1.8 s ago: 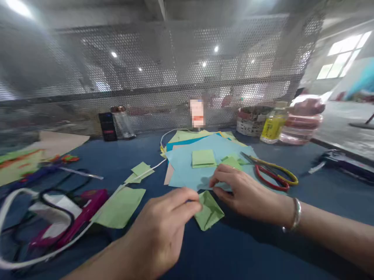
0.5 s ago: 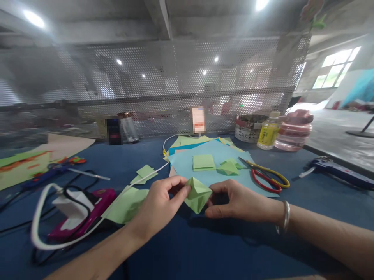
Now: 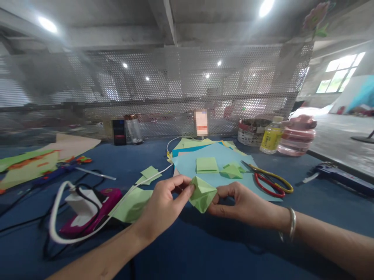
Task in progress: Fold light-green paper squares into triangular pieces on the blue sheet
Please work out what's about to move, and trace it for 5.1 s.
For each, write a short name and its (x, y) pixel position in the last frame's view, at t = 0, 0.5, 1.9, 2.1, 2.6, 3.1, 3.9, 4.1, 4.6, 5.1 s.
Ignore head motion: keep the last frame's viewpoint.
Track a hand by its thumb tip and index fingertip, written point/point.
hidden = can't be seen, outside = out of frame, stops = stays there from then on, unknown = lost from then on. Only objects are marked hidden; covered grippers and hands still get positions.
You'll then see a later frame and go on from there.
light-green folded paper triangle: (202, 194) (204, 196) (205, 204) (204, 205) (207, 201) (207, 206) (205, 208) (205, 207) (206, 208) (206, 205)
left hand: (195, 184)/(200, 188) (195, 186)/(198, 194) (205, 192)/(204, 200) (205, 192)/(203, 203) (199, 195)/(206, 199) (198, 204)/(205, 209) (201, 204)/(195, 215) (202, 205)/(197, 212) (201, 207)/(200, 208) (202, 205)/(198, 210)

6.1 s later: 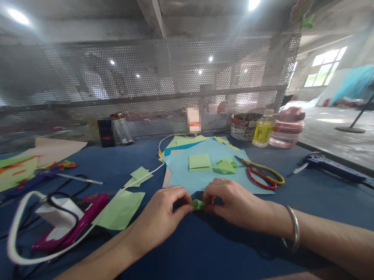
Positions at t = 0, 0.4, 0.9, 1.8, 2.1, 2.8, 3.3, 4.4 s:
light-green folded paper triangle: (198, 205) (198, 204) (196, 202) (197, 199) (199, 211) (196, 214) stops
left hand: (191, 204)/(189, 209) (190, 204)/(189, 210) (187, 202)/(186, 209) (190, 199)/(191, 204) (194, 207)/(193, 202) (193, 214)/(195, 206) (192, 205)/(195, 210) (188, 210)/(188, 223)
right hand: (207, 207)/(207, 208) (205, 208)/(206, 208) (207, 202)/(208, 205) (207, 202)/(206, 205) (202, 206)/(202, 202) (203, 211)/(203, 209) (206, 208)/(204, 211) (205, 207)/(206, 216)

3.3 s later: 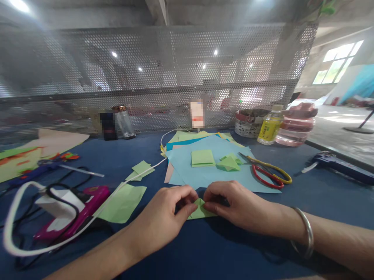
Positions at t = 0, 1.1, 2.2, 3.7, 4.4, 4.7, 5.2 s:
light-green folded paper triangle: (200, 210) (199, 209) (200, 208) (199, 208) (225, 167) (229, 163) (230, 163)
left hand: (196, 202)/(198, 207) (191, 207)/(191, 220) (186, 212)/(189, 227) (189, 217)/(197, 227) (184, 186)/(195, 197) (184, 187)/(195, 198) (180, 188)/(192, 198)
right hand: (210, 205)/(208, 209) (209, 205)/(210, 214) (214, 208)/(217, 221) (201, 203)/(200, 199) (229, 168)/(229, 170) (240, 162)/(239, 163) (209, 164)/(206, 158)

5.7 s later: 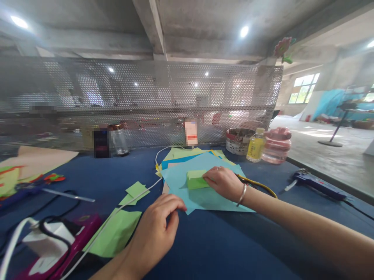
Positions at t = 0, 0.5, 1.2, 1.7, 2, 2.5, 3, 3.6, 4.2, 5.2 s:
light-green paper square: (196, 190) (193, 212) (196, 216) (196, 225) (195, 226) (194, 225) (194, 224) (194, 225) (194, 225) (191, 222)
left hand: (178, 208)/(187, 210) (181, 219)/(188, 224) (186, 223)/(189, 233) (187, 224)/(183, 237) (184, 220)/(181, 229) (184, 219)/(183, 225) (188, 222)/(187, 217) (190, 224)/(189, 217) (190, 226)/(189, 220) (188, 224)/(184, 228)

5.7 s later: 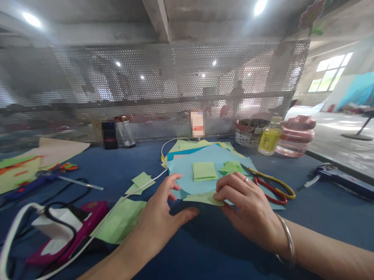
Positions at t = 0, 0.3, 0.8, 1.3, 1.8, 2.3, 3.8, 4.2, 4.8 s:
light-green paper square: (205, 199) (202, 201) (200, 201) (200, 211) (200, 212) (199, 211) (196, 205) (197, 201) (198, 199)
left hand: (196, 205)/(181, 177) (200, 208)/(206, 195) (199, 208)/(208, 203) (198, 206)/(197, 205) (198, 205)/(197, 212) (205, 215)/(200, 215) (197, 214)/(188, 225) (196, 210)/(189, 220) (193, 207)/(185, 216)
right hand: (222, 196)/(220, 204) (218, 199)/(215, 206) (207, 199)/(209, 202) (207, 204)/(211, 212) (208, 204)/(212, 213) (208, 204)/(212, 213) (209, 210)/(214, 218) (213, 205)/(220, 211) (212, 203)/(220, 207)

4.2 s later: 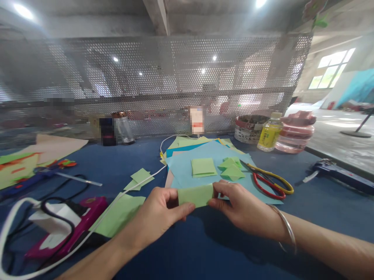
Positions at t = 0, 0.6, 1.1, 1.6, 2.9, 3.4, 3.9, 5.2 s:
light-green paper square: (196, 196) (197, 194) (197, 194) (205, 203) (200, 210) (194, 209) (195, 208) (191, 205)
left hand: (194, 204)/(187, 214) (192, 201)/(183, 210) (190, 202)/(181, 212) (197, 205)/(186, 217) (194, 215)/(194, 201) (186, 210)/(191, 190) (191, 215)/(194, 221) (189, 219)/(191, 216)
right hand: (211, 200)/(218, 206) (210, 197)/(218, 202) (213, 195)/(216, 201) (208, 197)/(208, 193) (207, 204)/(197, 198) (211, 208)/(206, 218) (207, 222)/(206, 226) (201, 212)/(202, 214)

